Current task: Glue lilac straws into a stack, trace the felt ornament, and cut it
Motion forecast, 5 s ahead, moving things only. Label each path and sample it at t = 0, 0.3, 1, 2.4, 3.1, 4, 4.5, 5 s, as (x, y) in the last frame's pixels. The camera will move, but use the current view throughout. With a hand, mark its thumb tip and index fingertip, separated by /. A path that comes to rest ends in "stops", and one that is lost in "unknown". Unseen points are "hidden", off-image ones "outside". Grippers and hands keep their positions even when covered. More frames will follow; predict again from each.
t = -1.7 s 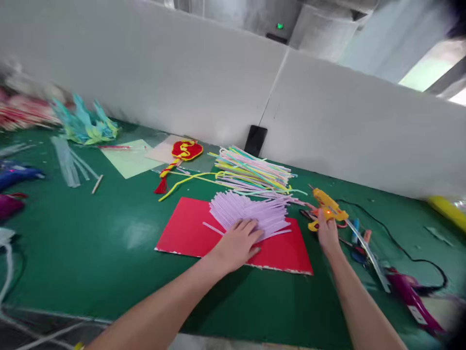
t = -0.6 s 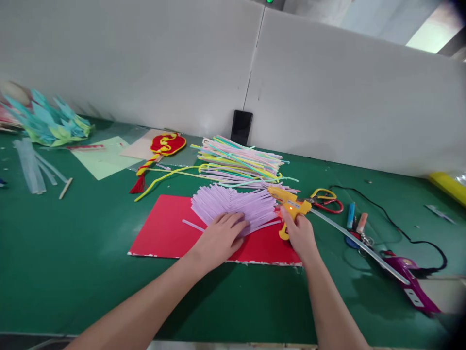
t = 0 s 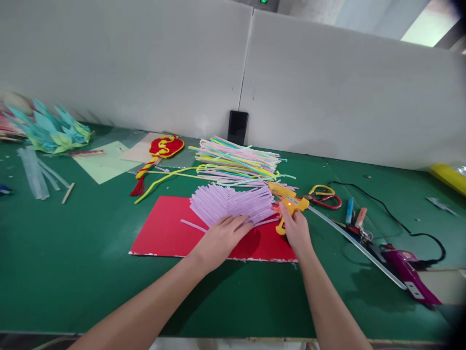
yellow hot glue gun: (290, 204) (290, 202) (285, 203) (296, 192) (305, 194) (290, 198) stops
V-shaped stack of lilac straws: (230, 207) (230, 207) (230, 207) (229, 190) (230, 187) stops
left hand: (237, 233)/(254, 226) (239, 236)/(254, 233) (240, 229)/(252, 214) (220, 202)/(243, 197) (231, 196)/(249, 197) (231, 194)/(246, 195) stops
right hand: (280, 204)/(279, 215) (280, 203)/(275, 206) (276, 206)/(266, 208) (291, 203)/(290, 201) (286, 204)/(304, 203) (280, 212)/(292, 211) stops

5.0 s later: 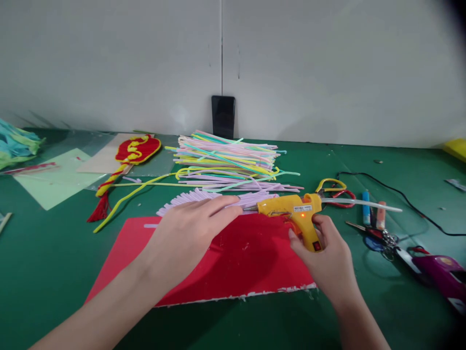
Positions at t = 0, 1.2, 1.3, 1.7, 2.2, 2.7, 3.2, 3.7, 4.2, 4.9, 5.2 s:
yellow hot glue gun: (299, 209) (303, 207) (304, 207) (307, 206) (312, 205) (314, 205) (317, 204) (319, 203) (329, 201) (300, 212) (300, 212)
V-shaped stack of lilac straws: (215, 201) (213, 202) (213, 201) (212, 202) (209, 202) (209, 202) (209, 202) (208, 202) (206, 203) (183, 219) (182, 222)
left hand: (216, 216)/(238, 213) (215, 215)/(237, 211) (215, 215)/(237, 211) (210, 218)/(237, 211) (204, 214)/(234, 208) (206, 214)/(235, 208) (203, 215)/(235, 208) (202, 215)/(234, 208) (197, 215)/(229, 211) (179, 246)/(208, 234) (180, 251)/(201, 240)
right hand: (288, 231)/(301, 224) (292, 228)/(305, 224) (292, 228)/(306, 224) (295, 227)/(308, 222) (300, 225)/(314, 222) (301, 224)/(315, 222) (303, 224)/(317, 220) (305, 222)/(319, 220) (309, 212)/(325, 218) (266, 225)/(268, 216) (256, 228)/(257, 224)

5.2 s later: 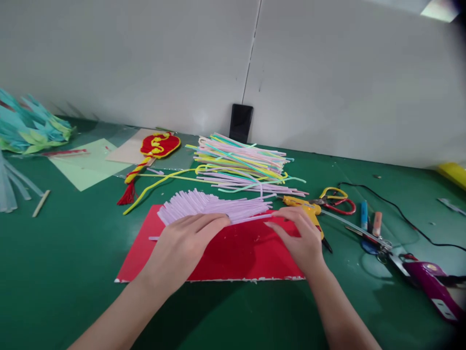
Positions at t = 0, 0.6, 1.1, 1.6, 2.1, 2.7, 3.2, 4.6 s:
V-shaped stack of lilac straws: (210, 208) (209, 214) (210, 218) stops
left hand: (214, 229)/(228, 223) (209, 243)/(226, 237) (231, 248)/(230, 246) (229, 247)/(230, 246) (237, 245)/(239, 244) (236, 243)/(239, 244) (266, 302)/(263, 257) (256, 276)/(246, 241)
right hand: (271, 220)/(272, 216) (260, 232)/(258, 230) (257, 242)/(255, 235) (259, 239)/(254, 240) stops

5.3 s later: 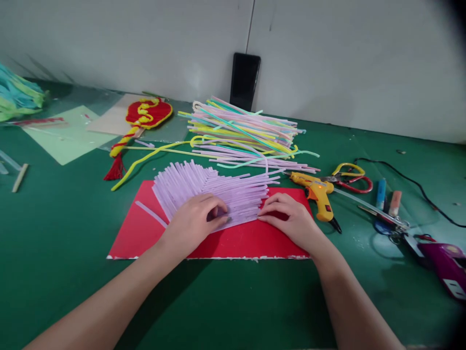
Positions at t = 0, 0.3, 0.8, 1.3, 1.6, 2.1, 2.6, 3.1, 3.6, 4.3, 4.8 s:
single bent lilac straw: (264, 158) (264, 158) (264, 158) (264, 158) (264, 158) (264, 158) (264, 158) (264, 158) (264, 158) (266, 160) (279, 131)
left hand: (227, 217)/(225, 215) (227, 216)/(226, 215) (227, 221)/(226, 215) (227, 219)/(226, 215) (227, 221)/(226, 215) (226, 211)/(225, 211) (163, 174)/(159, 171) (160, 168)/(162, 171) (170, 166)/(174, 164) (183, 178)/(182, 173) (183, 177)/(182, 173)
right hand: (262, 215)/(258, 217) (262, 214)/(258, 216) (263, 213)/(258, 217) (266, 211)/(261, 215) (265, 211)/(261, 215) (276, 197)/(271, 198) (277, 195)/(272, 198) (277, 194)/(270, 196) (278, 194)/(271, 196) (271, 169)/(272, 173) (283, 135)/(284, 135)

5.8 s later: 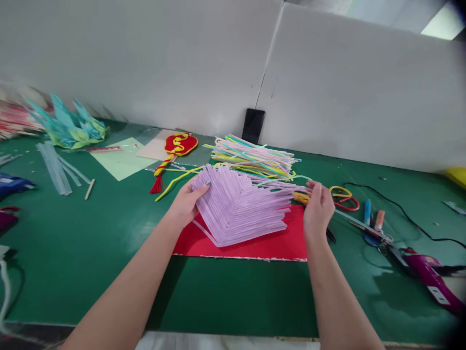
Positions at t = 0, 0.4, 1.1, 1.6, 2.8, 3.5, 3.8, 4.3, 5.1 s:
V-shaped stack of lilac straws: (236, 207) (229, 182) (235, 192) (248, 195) (246, 182) (228, 172) (228, 172) (246, 185) (252, 199)
left hand: (212, 184)/(209, 176) (193, 173)/(195, 170) (202, 178)/(201, 174) (213, 186)/(211, 176) (240, 203)/(239, 195) (227, 191)/(222, 183) (228, 193)/(223, 183) (241, 208)/(237, 197) (217, 187)/(214, 177)
right hand: (318, 185)/(308, 184) (309, 181)/(277, 185) (275, 189)/(268, 184) (274, 192)/(277, 183) (278, 189)/(277, 180) (278, 188)/(277, 192) (279, 188)/(277, 190) (270, 193)/(271, 182) (272, 198)/(277, 186)

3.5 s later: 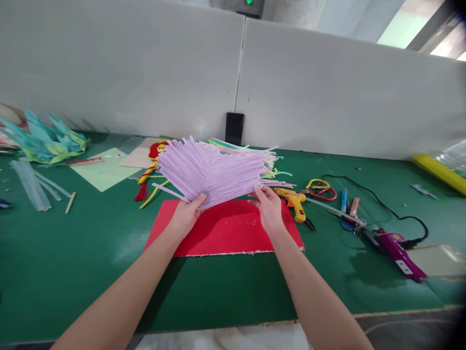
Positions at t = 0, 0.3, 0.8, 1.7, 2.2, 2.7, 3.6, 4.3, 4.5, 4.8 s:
V-shaped stack of lilac straws: (211, 175) (211, 175) (228, 186) (233, 198) (233, 203) (231, 204) (231, 204) (233, 221) (229, 239) (227, 218)
left hand: (209, 193)/(205, 186) (210, 194)/(206, 186) (222, 207)/(219, 197) (198, 189)/(196, 180) (198, 190)/(195, 185) (196, 189)/(195, 186) (196, 189)/(195, 186) (183, 182)/(196, 193) (206, 202)/(208, 207) (214, 211)/(215, 209)
right hand: (256, 186)/(256, 190) (256, 185)/(257, 188) (248, 191)/(250, 181) (252, 196)/(257, 184) (250, 197)/(255, 184) (249, 198)/(255, 186) (250, 197)/(255, 185) (254, 198)/(250, 193) (242, 209)/(238, 202) (257, 186)/(241, 192)

